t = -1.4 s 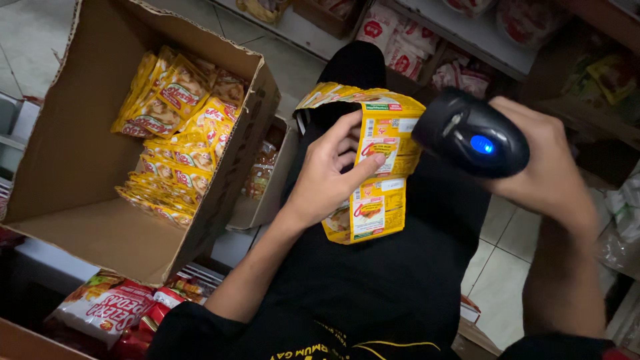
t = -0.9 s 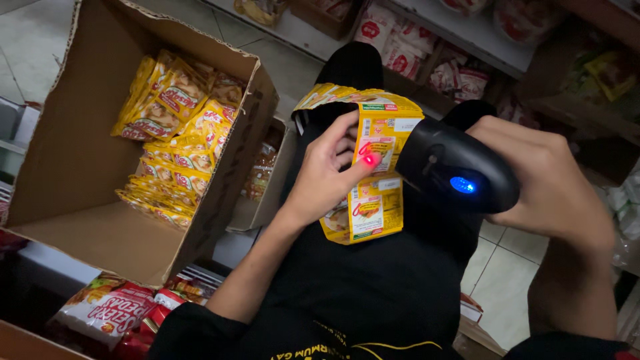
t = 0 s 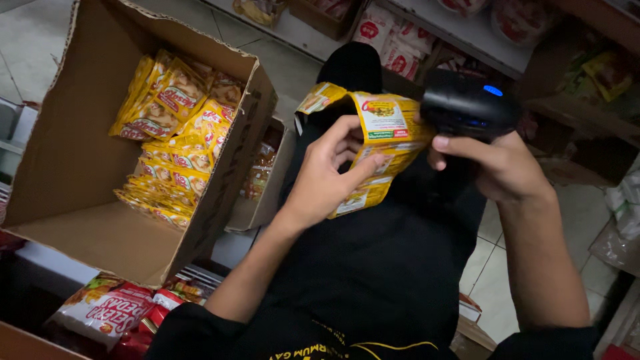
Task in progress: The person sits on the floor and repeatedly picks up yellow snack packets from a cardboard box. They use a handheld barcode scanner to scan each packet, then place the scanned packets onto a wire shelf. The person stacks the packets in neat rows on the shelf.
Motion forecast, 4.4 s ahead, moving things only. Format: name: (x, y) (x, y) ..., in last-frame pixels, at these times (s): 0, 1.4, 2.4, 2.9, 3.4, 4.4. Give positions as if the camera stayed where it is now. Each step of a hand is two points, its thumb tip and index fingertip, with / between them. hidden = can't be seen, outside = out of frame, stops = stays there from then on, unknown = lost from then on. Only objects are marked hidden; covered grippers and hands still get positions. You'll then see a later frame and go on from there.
strip of yellow Masako packets: (380, 140) (376, 130) (362, 126) (366, 119) (368, 125) (367, 129)
black handheld barcode scanner: (468, 112) (463, 136) (430, 158) (424, 154) (457, 118) (452, 164)
left hand: (383, 160)/(378, 125) (385, 177)/(369, 108) (370, 152)/(364, 113) (370, 158)/(365, 109) (379, 157)/(374, 140) (373, 151)/(370, 124)
right hand: (438, 145)/(434, 111) (441, 177)/(428, 136) (450, 183)/(438, 139) (415, 192)/(404, 143) (430, 154)/(421, 128) (460, 191)/(452, 153)

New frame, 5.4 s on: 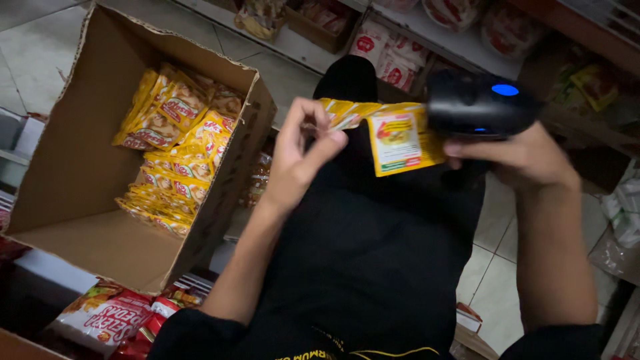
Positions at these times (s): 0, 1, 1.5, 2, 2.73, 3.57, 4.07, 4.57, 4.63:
strip of yellow Masako packets: (385, 128) (310, 73) (288, 47) (333, 29) outside outside outside (478, 79) (477, 88)
black handheld barcode scanner: (478, 112) (370, 14) (376, 73) (425, 15) outside outside outside outside outside
left hand: (346, 145)/(328, 121) (297, 123)/(303, 117) (298, 60)/(312, 52) outside outside unknown
right hand: (451, 156)/(444, 119) (349, 12)/(348, 12) (360, 83)/(354, 72) (383, 35)/(381, 24) outside outside outside (575, 40)/(621, 6) (562, 51)/(600, 20)

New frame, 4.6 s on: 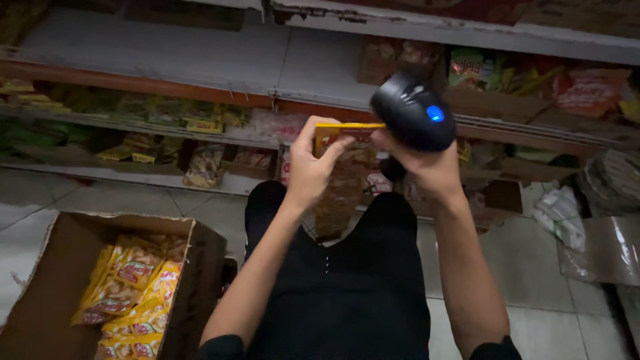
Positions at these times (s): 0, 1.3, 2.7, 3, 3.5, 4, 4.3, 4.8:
strip of yellow Masako packets: (345, 172) (361, 196) (344, 206) (347, 219) (350, 200) (372, 172) (399, 81) (450, 53)
black handheld barcode scanner: (412, 118) (407, 174) (385, 208) (389, 212) (406, 180) (439, 151) (498, 106) (571, 39)
left hand: (346, 140)/(339, 127) (341, 192)/(336, 174) (336, 199)/(321, 184) (338, 203)/(324, 186) (355, 186)/(332, 140) (381, 171)/(391, 117) (405, 94)/outside (451, 57)/outside
right hand: (376, 137)/(385, 115) (382, 192)/(380, 182) (371, 220)/(351, 211) (378, 223)/(355, 217) (374, 191)/(376, 171) (405, 157)/(394, 142) (468, 102)/(477, 75) (483, 52)/(516, 1)

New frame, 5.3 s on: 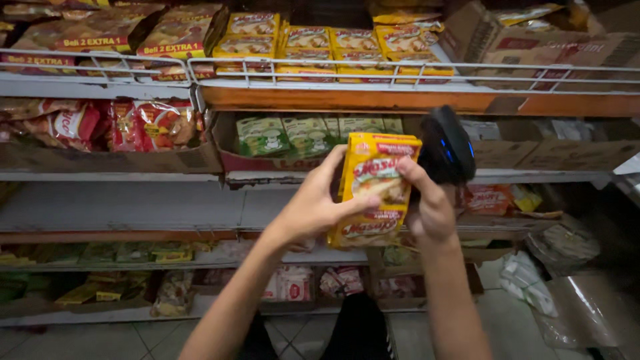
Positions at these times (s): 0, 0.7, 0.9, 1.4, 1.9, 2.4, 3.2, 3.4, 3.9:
strip of yellow Masako packets: (375, 188) (360, 172) (367, 160) (409, 140) (391, 145) (387, 126) (421, 33) (418, 35) (420, 30)
black handheld barcode scanner: (446, 150) (420, 154) (425, 147) (435, 136) (438, 140) (450, 114) (486, 116) (489, 112) (528, 26)
left hand: (373, 200)/(363, 156) (360, 170)/(347, 148) (360, 164)/(345, 138) (381, 190)/(386, 166) (361, 165)/(367, 147) (376, 109)/(364, 89) (417, 18)/(422, 16) (404, 40)/(406, 20) (430, 36)/(422, 33)
right hand: (402, 164)/(404, 141) (374, 164)/(387, 132) (386, 154)/(398, 122) (426, 139)/(405, 136) (412, 142)/(393, 127) (407, 121)/(418, 95) (471, 112)/(475, 106) (473, 104)/(474, 97) (503, 17)/(503, 24)

